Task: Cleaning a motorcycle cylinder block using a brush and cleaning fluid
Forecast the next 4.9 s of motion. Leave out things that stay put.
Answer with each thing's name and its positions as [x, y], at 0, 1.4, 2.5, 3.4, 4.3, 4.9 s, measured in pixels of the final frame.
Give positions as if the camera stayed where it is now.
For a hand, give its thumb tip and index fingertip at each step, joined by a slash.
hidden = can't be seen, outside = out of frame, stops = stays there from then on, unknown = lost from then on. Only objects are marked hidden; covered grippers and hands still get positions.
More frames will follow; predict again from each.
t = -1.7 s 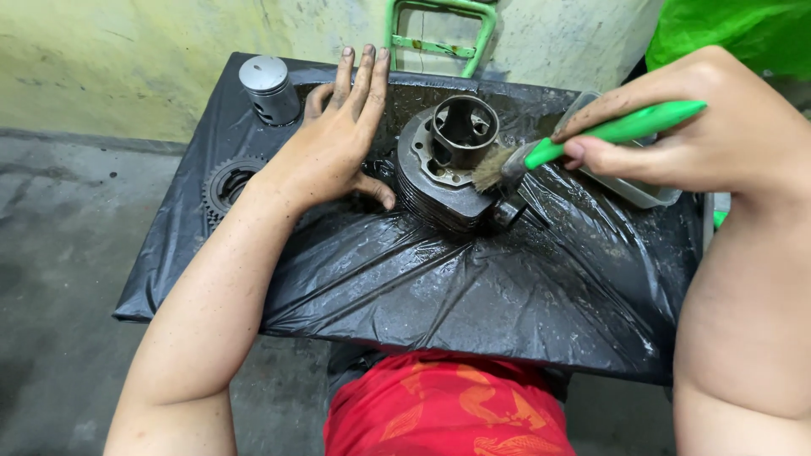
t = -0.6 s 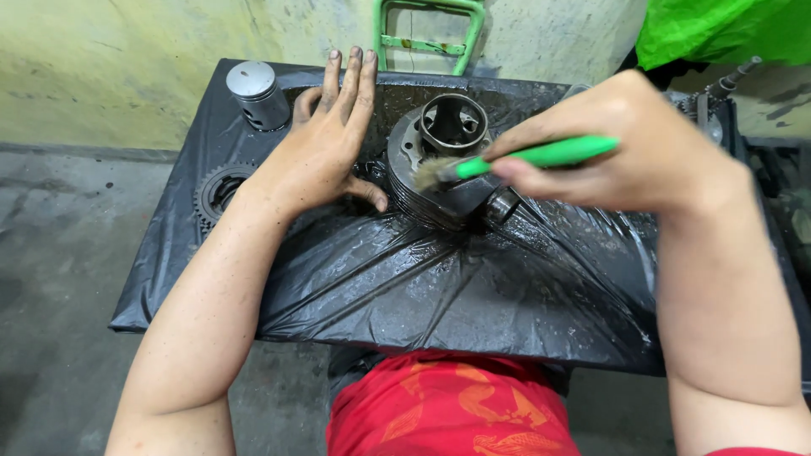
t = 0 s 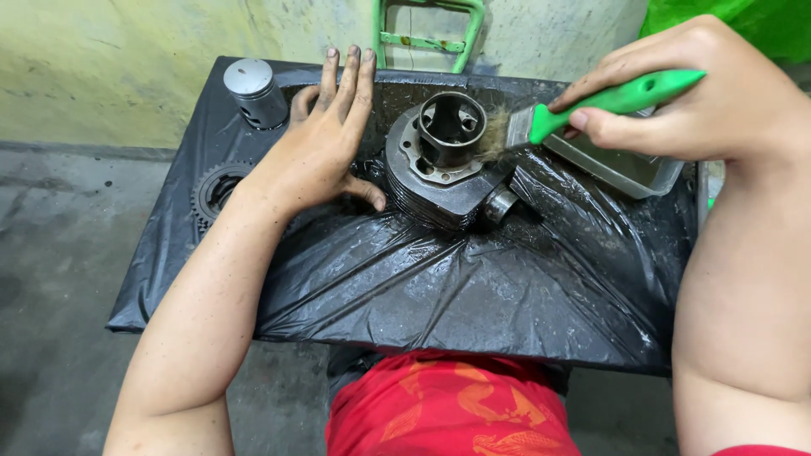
green-handled paintbrush: [589, 110] [584, 176] [542, 237] [585, 169] [516, 257] [580, 175]
left hand: [389, 217]/[369, 62] [394, 223]/[383, 69] [396, 220]/[410, 91] [394, 217]/[420, 109] stops
right hand: [572, 129]/[560, 107] [581, 176]/[577, 160] [533, 246]/[543, 237] [577, 161]/[595, 163] [505, 270]/[522, 261] [578, 164]/[589, 172]

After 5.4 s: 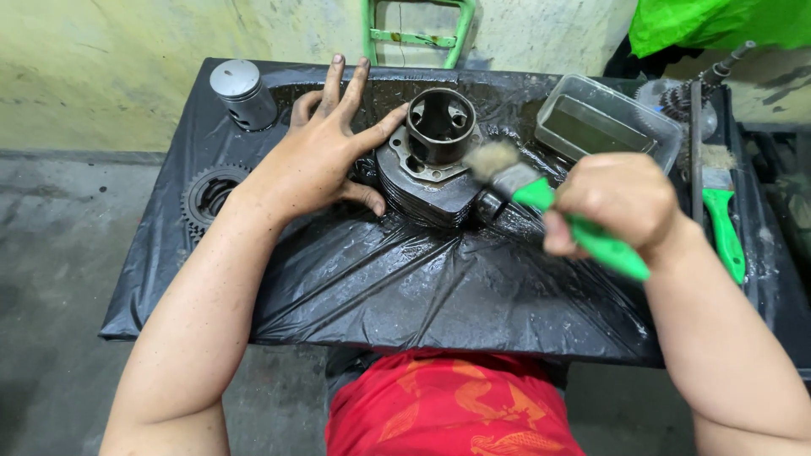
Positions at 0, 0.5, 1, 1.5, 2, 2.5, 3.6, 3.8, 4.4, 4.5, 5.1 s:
green-handled paintbrush: [558, 209] [553, 198] [504, 249] [530, 231] [558, 203] [596, 162] [505, 251] [499, 250] [551, 206] [573, 175] [560, 209]
right hand: [540, 220]/[559, 217] [544, 198]/[572, 170] [479, 279]/[500, 252] [524, 244]/[550, 224] [549, 205]/[568, 193] [592, 157]/[603, 149] [490, 269]/[497, 251] [481, 273]/[492, 249] [541, 193]/[550, 201] [567, 159]/[579, 166] [555, 193]/[565, 203]

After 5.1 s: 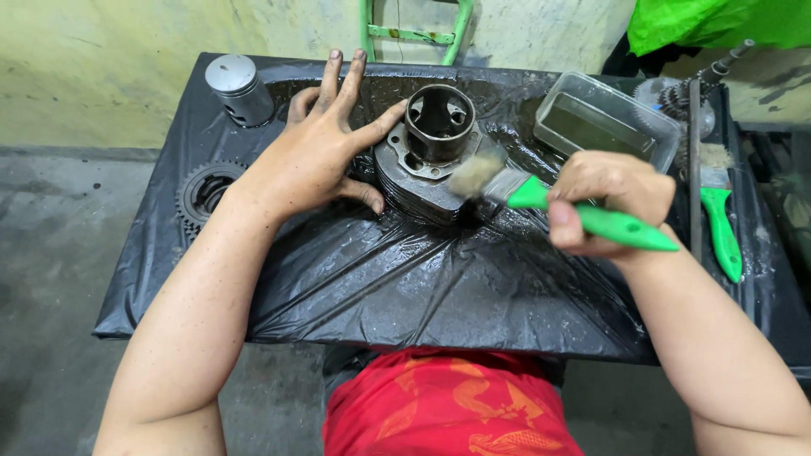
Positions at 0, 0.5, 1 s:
green-handled paintbrush: [560, 206] [543, 229] [481, 269]
right hand: [555, 191]/[565, 201] [535, 216]/[534, 225] [470, 280]/[474, 263]

